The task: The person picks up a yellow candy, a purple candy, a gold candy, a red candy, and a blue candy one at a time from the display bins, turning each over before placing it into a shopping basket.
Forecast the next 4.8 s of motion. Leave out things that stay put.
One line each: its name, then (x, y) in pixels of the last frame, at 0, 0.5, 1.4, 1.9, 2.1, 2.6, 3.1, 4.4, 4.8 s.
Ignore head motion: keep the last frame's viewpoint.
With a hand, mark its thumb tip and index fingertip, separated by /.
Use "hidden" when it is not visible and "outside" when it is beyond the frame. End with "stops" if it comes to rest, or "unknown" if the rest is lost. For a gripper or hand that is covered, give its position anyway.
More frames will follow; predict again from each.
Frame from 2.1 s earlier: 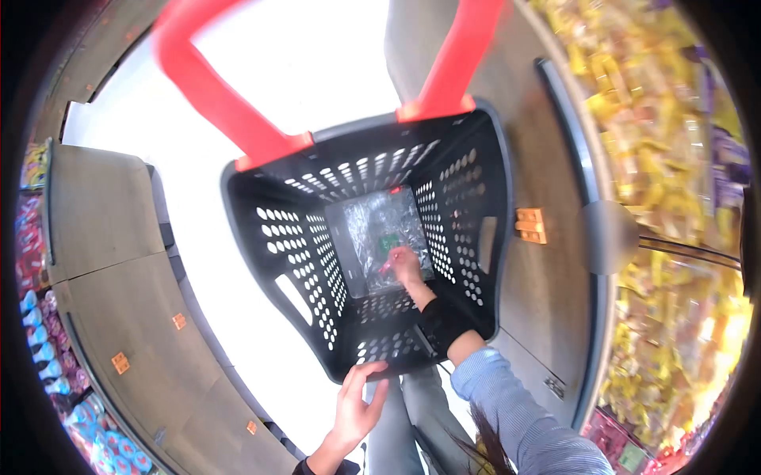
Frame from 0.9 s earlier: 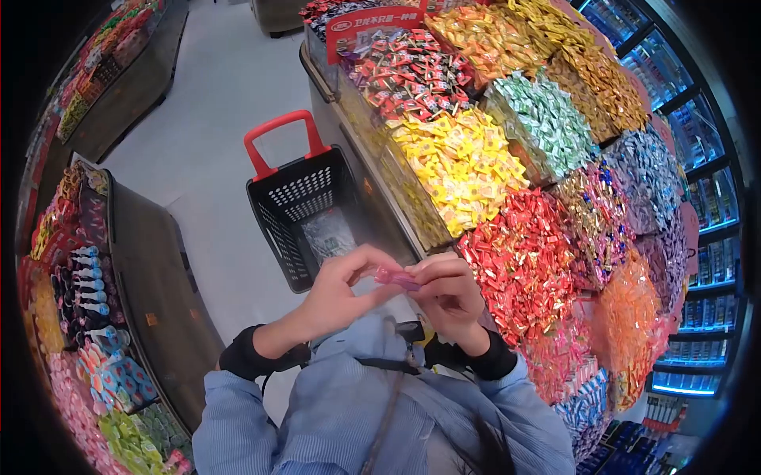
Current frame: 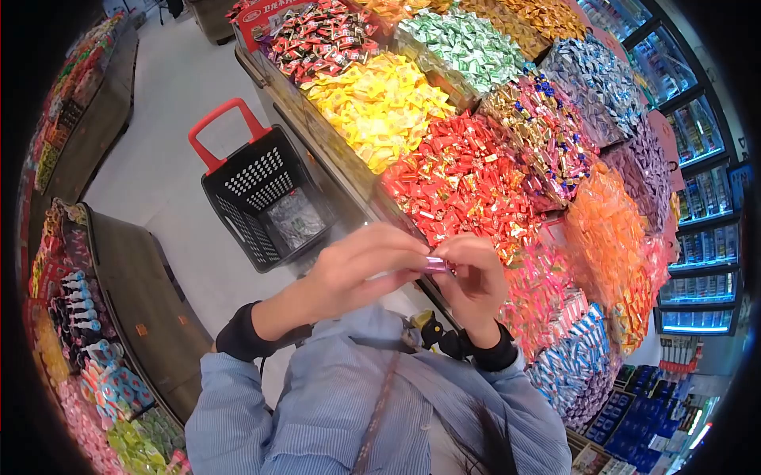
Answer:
pink-purple foil wrapped candy: (435, 264) (440, 255) (450, 261) (465, 181) (504, 104) hidden hidden hidden hidden
left hand: (410, 275)/(420, 255) (422, 251)/(428, 241) (448, 270)/(455, 255) (464, 186)/(474, 176) (506, 111)/(508, 103) (548, 96)/(547, 90) (508, 88)/(512, 85) (565, 94)/(566, 88) (440, 92)/(436, 84)
right hand: (431, 275)/(448, 256) (462, 254)/(456, 243) (462, 264)/(463, 260) (484, 216)/(481, 210) (492, 216)/(491, 209) (501, 208)/(500, 203) (491, 210)/(490, 204) (500, 226)/(498, 221) (475, 232)/(473, 226)

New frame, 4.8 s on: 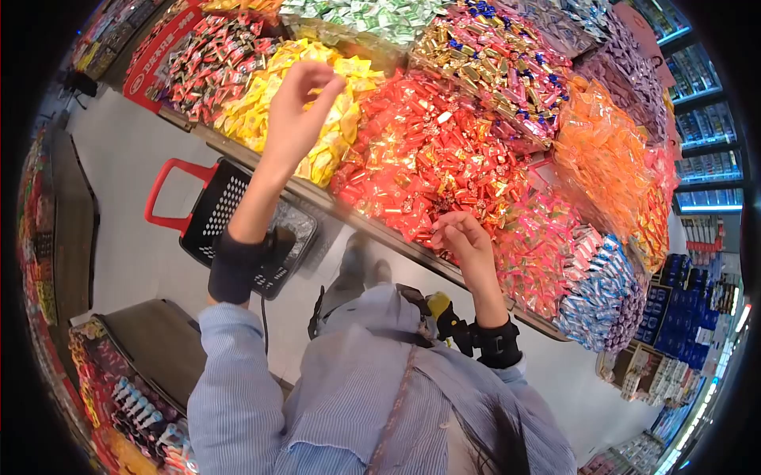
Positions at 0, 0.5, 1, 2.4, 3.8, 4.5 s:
left hand: (337, 86)/(329, 76) (245, 288)/(242, 283) (209, 323)/(209, 319) (255, 285)/(255, 284) (261, 267)/(255, 260) (261, 268)/(256, 262)
right hand: (447, 228)/(443, 221) (359, 268)/(352, 262) (264, 267)/(263, 264) (276, 235)/(276, 236) (272, 211)/(270, 208) (270, 209)/(269, 207)

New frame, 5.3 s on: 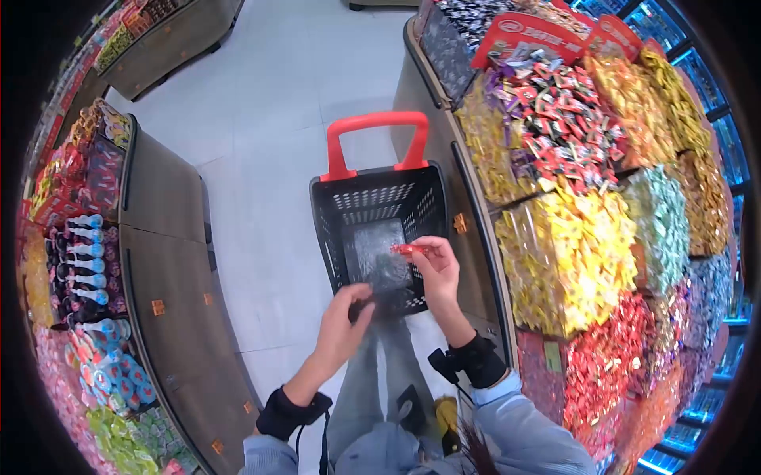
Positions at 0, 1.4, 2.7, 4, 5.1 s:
red wrapped candy: (405, 249) outside outside outside hidden
left hand: (372, 308)/(366, 290) outside outside outside (634, 376)/(641, 372)
right hand: (414, 255)/(419, 242) outside outside outside (602, 441)/(601, 435)

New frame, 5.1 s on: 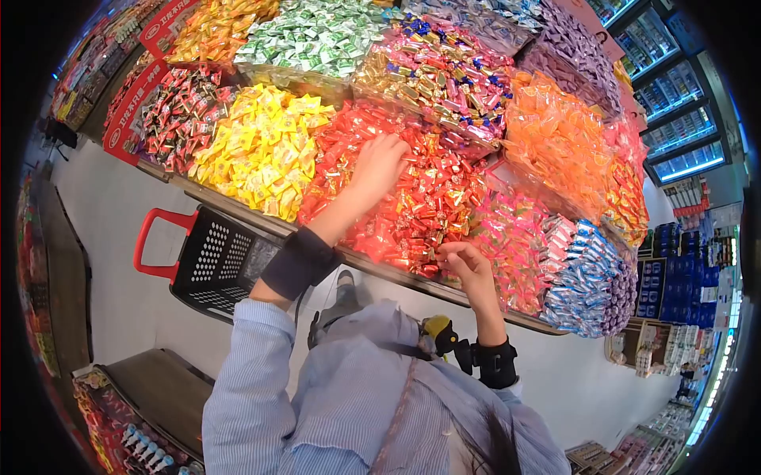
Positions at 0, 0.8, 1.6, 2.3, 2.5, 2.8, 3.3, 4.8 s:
left hand: (403, 163)/(405, 151) (395, 172)/(395, 161) (393, 224)/(390, 214) (404, 208)/(404, 202) (410, 229)/(410, 225) (407, 239)/(408, 234) (402, 237)/(403, 231) (252, 304)/(250, 307)
right hand: (451, 254)/(444, 249) (461, 261)/(454, 256) (459, 264)/(451, 259) (460, 266)/(454, 261) (461, 266)/(454, 261) (458, 267)/(451, 262) (452, 266)/(445, 260) (366, 314)/(362, 311)

